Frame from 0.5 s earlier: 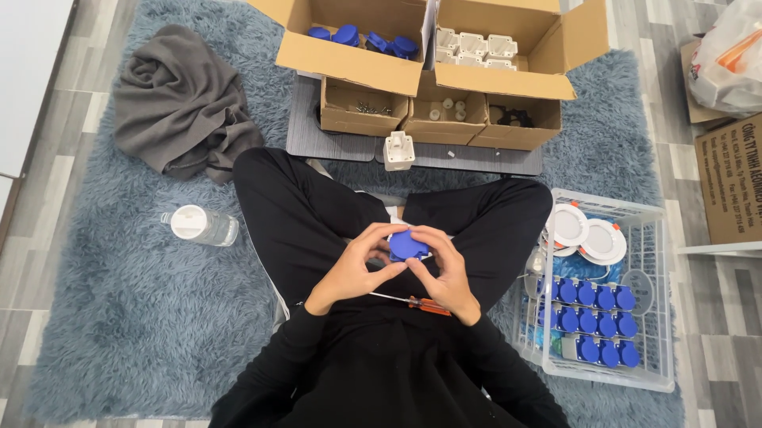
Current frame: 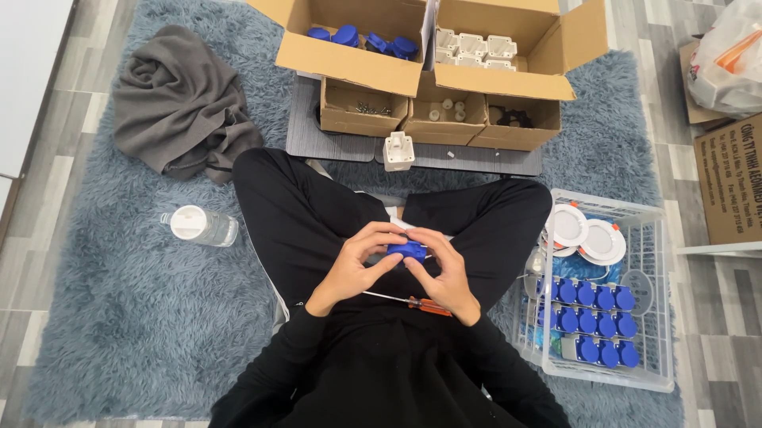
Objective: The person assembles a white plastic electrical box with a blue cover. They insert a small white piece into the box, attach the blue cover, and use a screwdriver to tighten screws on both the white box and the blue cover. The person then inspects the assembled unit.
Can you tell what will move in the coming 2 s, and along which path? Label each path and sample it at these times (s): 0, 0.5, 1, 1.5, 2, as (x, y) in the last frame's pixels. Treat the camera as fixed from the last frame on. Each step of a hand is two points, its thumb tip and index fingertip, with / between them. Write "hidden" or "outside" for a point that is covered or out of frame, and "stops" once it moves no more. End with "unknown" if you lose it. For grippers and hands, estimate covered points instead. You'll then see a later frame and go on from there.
blue socket cover with black insert: (407, 250) (398, 250) (396, 247) (384, 238) (374, 240)
left hand: (402, 256)/(408, 238) (404, 262)/(406, 232) (404, 266)/(395, 242) (389, 252)/(384, 223) (391, 253)/(386, 232)
right hand: (407, 259)/(410, 233) (402, 264)/(407, 236) (407, 258)/(406, 234) (425, 243)/(424, 223) (495, 206)/(505, 195)

